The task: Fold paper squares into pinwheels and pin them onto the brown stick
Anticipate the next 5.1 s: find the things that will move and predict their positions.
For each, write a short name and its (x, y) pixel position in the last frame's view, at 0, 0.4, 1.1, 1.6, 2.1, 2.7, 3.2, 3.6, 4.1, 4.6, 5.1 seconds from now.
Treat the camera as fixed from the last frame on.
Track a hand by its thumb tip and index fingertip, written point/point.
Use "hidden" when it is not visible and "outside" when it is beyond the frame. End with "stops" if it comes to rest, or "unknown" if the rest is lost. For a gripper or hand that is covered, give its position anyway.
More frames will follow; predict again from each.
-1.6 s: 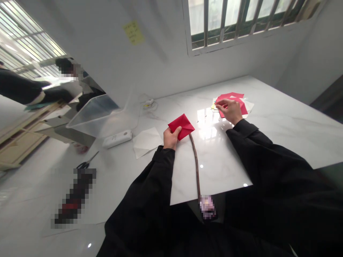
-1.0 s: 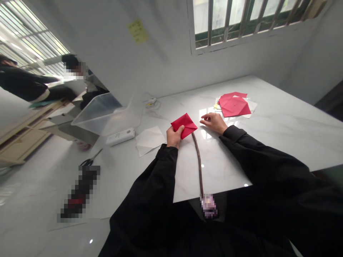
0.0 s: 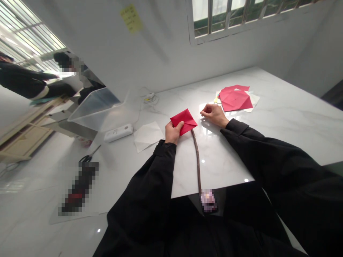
small metal pin: (201, 113) (199, 113) (191, 118) (189, 124) stops
left hand: (184, 121)/(181, 120) (185, 121)/(181, 121) (188, 123)/(185, 121) stops
right hand: (202, 113)/(203, 114) (199, 113)/(201, 115) (190, 119)/(191, 119) (190, 123)/(190, 123) (190, 124)/(189, 124) (190, 125)/(190, 125) (190, 123)/(191, 123) (190, 123)/(191, 107) (188, 122)/(189, 118) stops

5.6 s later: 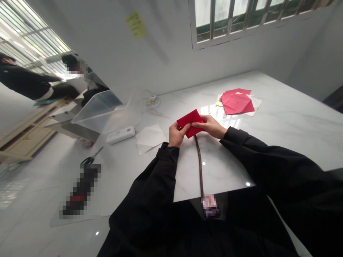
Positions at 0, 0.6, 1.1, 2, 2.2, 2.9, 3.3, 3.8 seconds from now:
red folded paper square: (191, 123) (199, 115) (205, 125) (202, 120) (202, 120) (198, 120) (202, 120) (199, 120)
brown wooden stick: (200, 166) (200, 166) (182, 158) (177, 154) (177, 154) stops
left hand: (192, 123)/(188, 120) (181, 117)/(185, 121) (193, 130)/(192, 122) (195, 124)/(194, 120) stops
right hand: (191, 124)/(190, 121) (200, 117)/(197, 114) (207, 126)/(202, 124) (200, 122)/(200, 120) stops

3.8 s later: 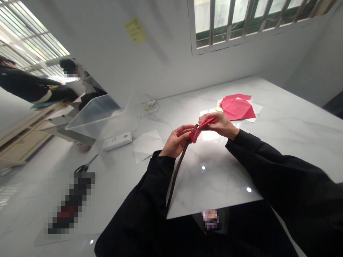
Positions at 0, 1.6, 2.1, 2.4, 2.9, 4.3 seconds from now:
red folded paper square: (200, 128) (190, 120) stops
brown wooden stick: (176, 170) (178, 166) stops
left hand: (193, 134)/(194, 128) (187, 134)/(185, 130) stops
right hand: (199, 130)/(200, 127) (202, 119)/(203, 115) (202, 118)/(201, 122) (202, 118)/(204, 135) stops

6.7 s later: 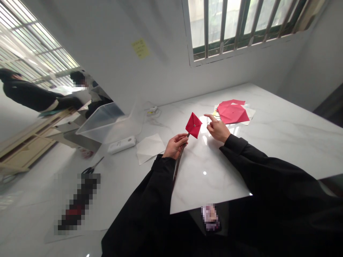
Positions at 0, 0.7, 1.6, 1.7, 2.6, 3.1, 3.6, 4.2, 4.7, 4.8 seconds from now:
red folded paper square: (193, 125) (192, 125) (181, 120) (182, 120) (178, 131) (181, 131) (183, 131) (184, 131) (190, 128) (190, 128)
brown wooden stick: (177, 164) (177, 164) (191, 161) (192, 162) (198, 165) (199, 168) (198, 169) (196, 170) (196, 165) (196, 165)
small metal pin: (195, 126) (193, 125) (181, 120) (182, 120) (178, 131) (181, 131) (183, 131) (187, 128) (191, 126) (191, 126)
left hand: (189, 138)/(187, 135) (188, 137)/(186, 135) (186, 134)/(183, 132) (186, 134)/(183, 131) (177, 130)/(177, 133) (180, 129)/(181, 131) (182, 130)/(182, 133) (184, 132)/(182, 133) unknown
right hand: (210, 126)/(204, 118) (208, 131)/(201, 127) (187, 155)/(189, 159) (187, 157)/(190, 160) (191, 141)/(189, 144) (187, 132)/(187, 136) (187, 132)/(187, 133) (189, 132)/(188, 132) (194, 128)/(193, 129) (194, 128)/(193, 129)

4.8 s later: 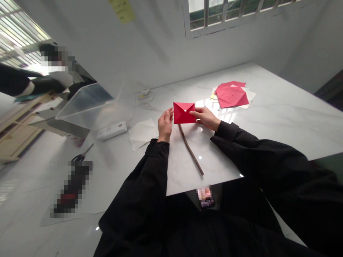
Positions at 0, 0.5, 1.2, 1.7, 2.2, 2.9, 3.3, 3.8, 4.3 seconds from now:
red folded paper square: (184, 113) (185, 114) (184, 117) (184, 120) (186, 119) (185, 119) (184, 120) (181, 119) (178, 116)
small metal pin: (185, 111) (185, 112) (185, 115) (184, 117) (185, 118) (186, 118) (187, 113) hidden hidden
left hand: (170, 109)/(172, 110) (182, 115)/(182, 113) (184, 120)/(182, 116) (185, 119)/(183, 116) (185, 119)/(185, 116) (185, 118)/(185, 117) (183, 118)/(182, 116) (176, 116)/(175, 113) (174, 112)/(175, 111)
right hand: (188, 113)/(187, 113) (188, 112)/(187, 113) (190, 112)/(189, 111) (188, 117)/(185, 118) (190, 119)/(185, 119) (187, 119)/(187, 119) (187, 112)/(188, 114) (206, 107)/(204, 108) (183, 116)/(181, 112)

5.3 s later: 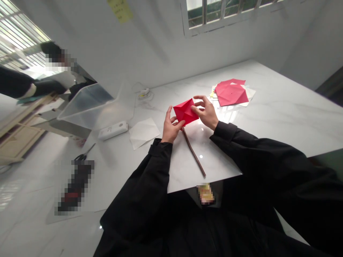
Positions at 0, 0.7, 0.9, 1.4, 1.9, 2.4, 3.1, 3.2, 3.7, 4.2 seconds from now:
red folded paper square: (186, 112) (182, 107) (183, 105) (186, 105) (181, 112) (183, 112) (180, 115) (180, 115) (178, 114) (177, 113)
left hand: (187, 121)/(171, 106) (177, 114)/(173, 110) (177, 113)/(163, 106) (181, 115)/(173, 104) (178, 117)/(175, 109) (178, 122)/(177, 108) (173, 115)/(171, 111) (173, 114)/(170, 111) (167, 114)/(165, 112) (168, 112)/(162, 105)
right hand: (189, 107)/(192, 98) (194, 105)/(194, 104) (196, 104)/(198, 104) (196, 106)/(203, 102) (190, 113)/(194, 108) (195, 111)/(191, 108) (189, 114)/(187, 109) (190, 113)/(188, 109) (189, 115)/(185, 109) (189, 115)/(185, 105)

